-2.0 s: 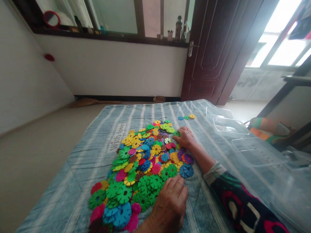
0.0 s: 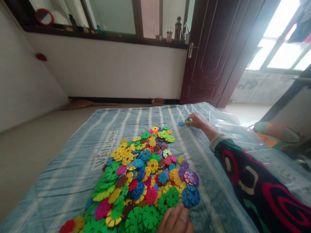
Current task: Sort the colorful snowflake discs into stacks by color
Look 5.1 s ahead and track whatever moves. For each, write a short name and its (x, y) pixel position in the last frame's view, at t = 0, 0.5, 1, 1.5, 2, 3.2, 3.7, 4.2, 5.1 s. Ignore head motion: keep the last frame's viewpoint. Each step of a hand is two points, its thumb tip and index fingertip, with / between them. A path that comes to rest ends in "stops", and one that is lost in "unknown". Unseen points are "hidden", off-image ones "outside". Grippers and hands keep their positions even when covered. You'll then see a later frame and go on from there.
small green snowflake disc: hidden hidden hidden hidden hidden hidden (181, 192) (197, 161) (196, 160)
right hand: (186, 123)/(186, 120) (186, 124)/(187, 121) (182, 127)/(182, 125) (179, 157)/(177, 153) (180, 170)/(176, 162) (181, 174)/(176, 169) (176, 195)/(172, 192) (198, 156)/(196, 157) (195, 163)/(194, 157)

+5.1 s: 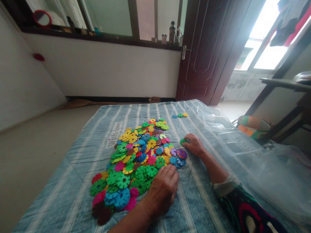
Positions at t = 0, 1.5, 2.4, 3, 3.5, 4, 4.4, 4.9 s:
small green snowflake disc: (183, 142) (179, 143) (175, 147) stops
small blue snowflake disc: hidden hidden hidden hidden hidden (145, 149) (154, 146) (160, 139)
left hand: (175, 182)/(180, 177) (176, 182)/(180, 178) (179, 187)/(180, 182) (179, 188)/(183, 177) (180, 188)/(180, 181) (179, 188)/(180, 182) (178, 187)/(179, 181) (176, 183)/(179, 179)
right hand: (183, 144)/(183, 140) (179, 144)/(180, 143) (173, 146)/(172, 144) (135, 156)/(136, 155) (143, 149)/(143, 151) (146, 151)/(146, 154) (156, 145)/(154, 146) (164, 138)/(163, 141)

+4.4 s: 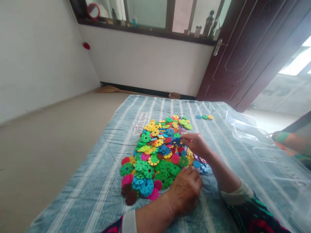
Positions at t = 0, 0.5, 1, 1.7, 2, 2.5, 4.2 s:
small blue snowflake disc: (178, 141) (184, 136) (185, 135) (188, 135) (189, 135) (191, 135) (195, 114)
right hand: (181, 140)/(178, 141) (189, 136)/(188, 138) (186, 130)/(184, 131) (187, 137)/(183, 132) (192, 136)/(188, 130) (191, 138)/(186, 130) (197, 117)/(192, 113)

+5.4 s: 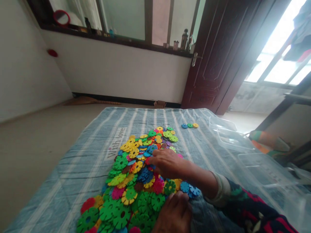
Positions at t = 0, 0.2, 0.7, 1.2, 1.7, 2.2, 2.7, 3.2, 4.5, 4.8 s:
left hand: (186, 209)/(191, 208) (186, 209)/(190, 208) (187, 206)/(189, 208) (187, 207)/(189, 208) (187, 207)/(190, 208) (188, 208)/(190, 209) (190, 212)/(192, 209) (189, 219)/(194, 211) (190, 213)/(194, 209) (189, 212)/(194, 207)
right hand: (155, 169)/(153, 169) (158, 159)/(153, 154) (186, 128)/(182, 122) (186, 129)/(181, 122) (186, 129)/(181, 126) (186, 128)/(180, 126) (164, 142)/(159, 140) (162, 160)/(158, 161) (197, 183)/(191, 170) (197, 183)/(191, 170)

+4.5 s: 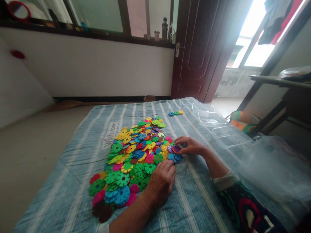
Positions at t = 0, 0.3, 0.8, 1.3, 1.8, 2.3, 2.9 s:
left hand: (174, 173)/(176, 171) (173, 173)/(177, 170) (172, 172)/(177, 169) (173, 174)/(177, 171) (172, 175)/(175, 170) (170, 172)/(173, 171) (157, 162)/(155, 157)
right hand: (178, 154)/(174, 146) (179, 154)/(174, 146) (176, 153)/(173, 146) (174, 151)/(171, 147) (167, 156)/(164, 151) (164, 159)/(161, 154) (163, 159)/(160, 151)

